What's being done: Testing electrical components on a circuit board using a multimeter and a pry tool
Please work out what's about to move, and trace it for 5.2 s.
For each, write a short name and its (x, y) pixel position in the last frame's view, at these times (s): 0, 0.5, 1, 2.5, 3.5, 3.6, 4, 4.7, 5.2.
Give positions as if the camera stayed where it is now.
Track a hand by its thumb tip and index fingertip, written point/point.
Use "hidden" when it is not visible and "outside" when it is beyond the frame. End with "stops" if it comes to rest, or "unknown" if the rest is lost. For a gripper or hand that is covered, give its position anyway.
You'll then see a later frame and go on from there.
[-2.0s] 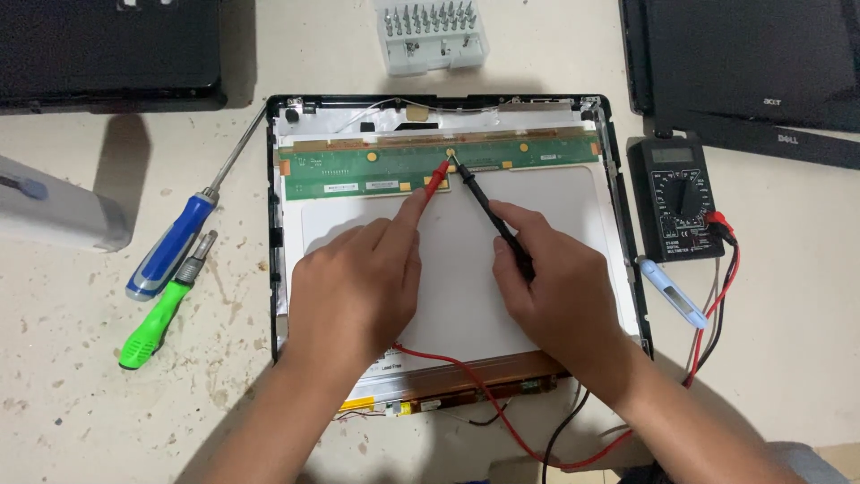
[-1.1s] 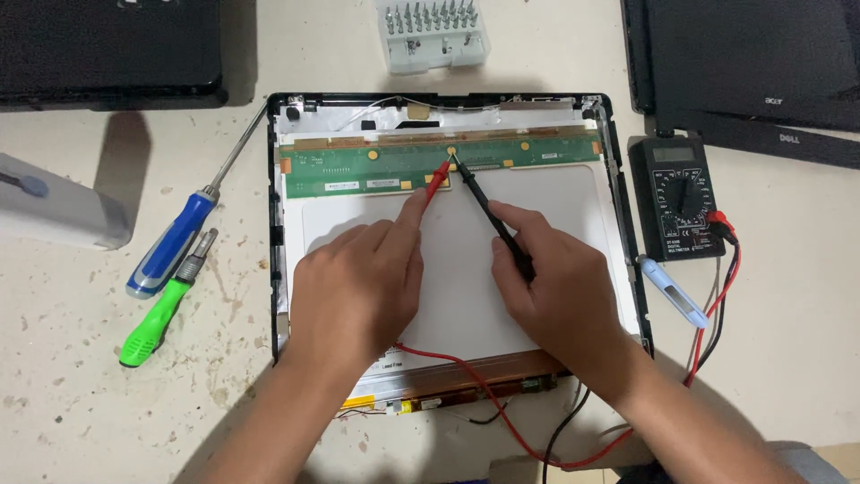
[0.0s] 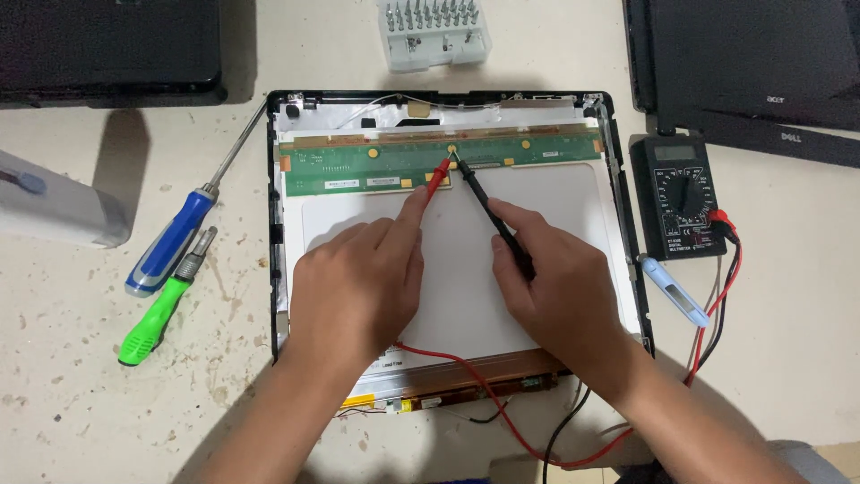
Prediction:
red multimeter probe: (435, 180) (436, 181) (435, 181) (435, 180) (433, 188) (450, 182) (397, 177) (452, 214) (509, 181)
black multimeter probe: (492, 211) (492, 211) (492, 212) (492, 212) (635, 121) (625, 122) (620, 141) (583, 171) (573, 184)
left hand: (398, 240)/(422, 190) (399, 238)/(422, 190) (399, 238)/(422, 190) (396, 241)/(422, 188) (428, 242)/(452, 220) (399, 258)/(460, 210) (423, 235)/(417, 178) (434, 244)/(459, 229) (487, 224)/(506, 186)
right hand: (499, 242)/(493, 206) (501, 245)/(493, 206) (498, 244)/(493, 205) (498, 242)/(492, 205) (597, 199)/(633, 142) (617, 222)/(631, 129) (639, 152)/(626, 140) (573, 176)/(575, 166) (567, 185)/(556, 168)

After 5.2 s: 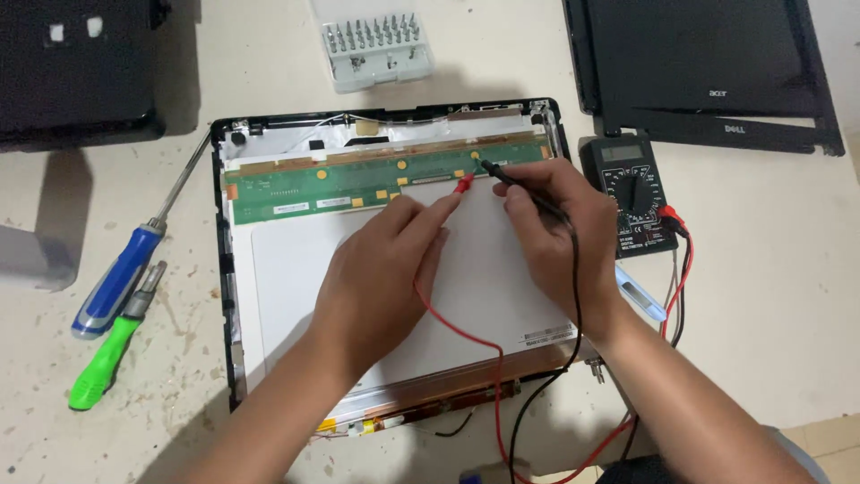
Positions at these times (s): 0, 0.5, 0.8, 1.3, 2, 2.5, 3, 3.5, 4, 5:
black multimeter probe: (521, 190) (511, 202) (487, 216) (483, 219) (484, 216) (483, 216) (493, 212) stops
left hand: (439, 234)/(456, 196) (418, 253)/(457, 197) (423, 241)/(458, 194) (432, 236)/(442, 212) (440, 243)/(449, 209) stops
right hand: (515, 191)/(504, 174) (499, 204)/(495, 188) (477, 225)/(476, 206) (473, 232)/(470, 196) (474, 231)/(469, 197) (475, 231)/(466, 196) (489, 216)/(478, 184) (482, 223)/(476, 190) (484, 222)/(476, 194) (489, 222)/(478, 198)

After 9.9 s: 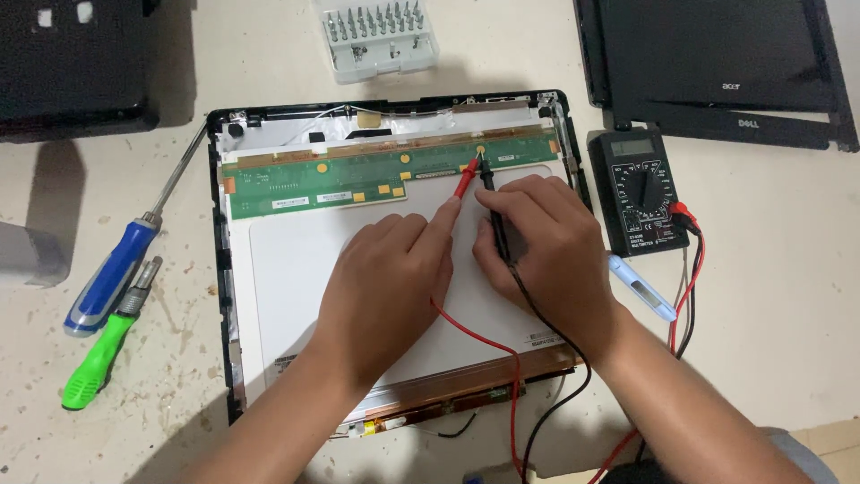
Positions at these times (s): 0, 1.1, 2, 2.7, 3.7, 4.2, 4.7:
black multimeter probe: (496, 211) (637, 120) (618, 156) stops
left hand: (439, 241)/(455, 203) (417, 251)/(456, 201) stops
right hand: (485, 217)/(479, 200) (627, 129)/(622, 103) (605, 132)/(588, 166) (595, 140)/(588, 172) (598, 138)/(587, 169) stops

